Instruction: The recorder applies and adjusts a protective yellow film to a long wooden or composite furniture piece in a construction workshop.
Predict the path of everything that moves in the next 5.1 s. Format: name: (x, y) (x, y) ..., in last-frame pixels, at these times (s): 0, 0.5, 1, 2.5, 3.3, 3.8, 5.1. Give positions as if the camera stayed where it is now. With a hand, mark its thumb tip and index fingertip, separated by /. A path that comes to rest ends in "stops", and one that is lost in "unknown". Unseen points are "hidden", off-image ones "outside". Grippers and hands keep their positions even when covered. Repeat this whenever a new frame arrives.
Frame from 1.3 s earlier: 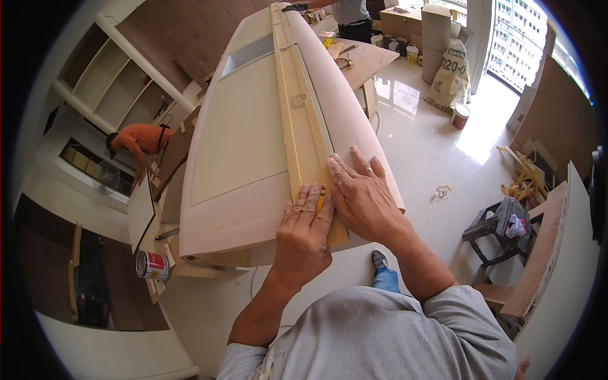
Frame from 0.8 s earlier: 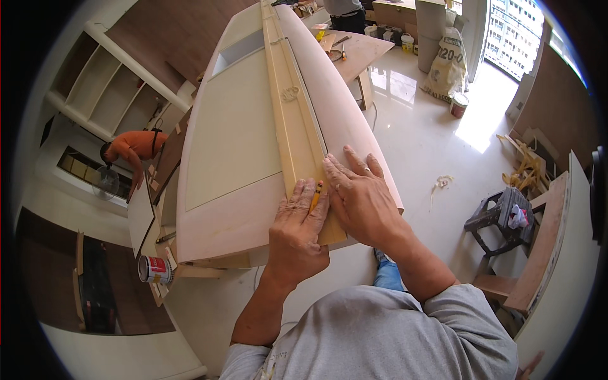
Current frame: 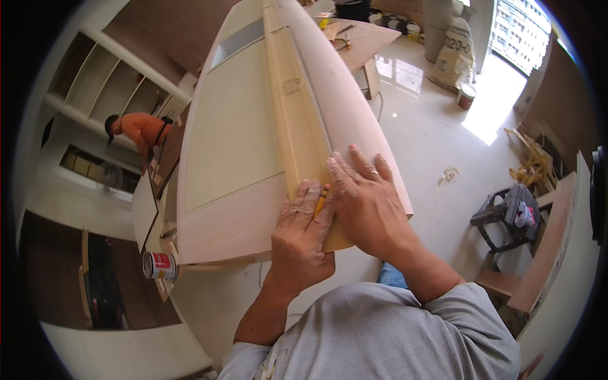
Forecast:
long yellow strip: (293, 95) (277, 97) (288, 85) (297, 85) (292, 87) (290, 82) (276, 21)
short yellow pencil: (321, 200) (256, 283) (262, 295) (259, 111) (262, 119) (261, 118) (268, 93)
left hand: (319, 238)/(329, 191) (272, 295)/(256, 282) (274, 307)/(267, 301) (297, 122)/(276, 117) (299, 140)/(274, 124) (315, 126)/(270, 130) (309, 81)/(273, 104)
right hand: (345, 196)/(341, 160) (368, 170)/(356, 146) (389, 150)/(380, 127) (345, 240)/(325, 190) (491, 12)/(436, 12) (406, 59)/(389, 48) (285, 9)/(281, 7)

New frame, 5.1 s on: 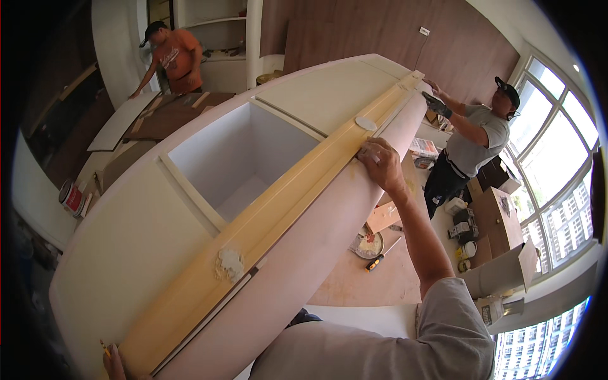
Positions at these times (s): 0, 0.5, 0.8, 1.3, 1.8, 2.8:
long yellow strip: (280, 204) (295, 186) (293, 189) (296, 185) stops
left hand: (149, 375)/(113, 347) (130, 352)/(115, 348) (128, 354)/(118, 350) stops
right hand: (365, 154)/(364, 144) (359, 153)/(361, 139) (359, 154)/(362, 135) (354, 160)/(360, 138) stops

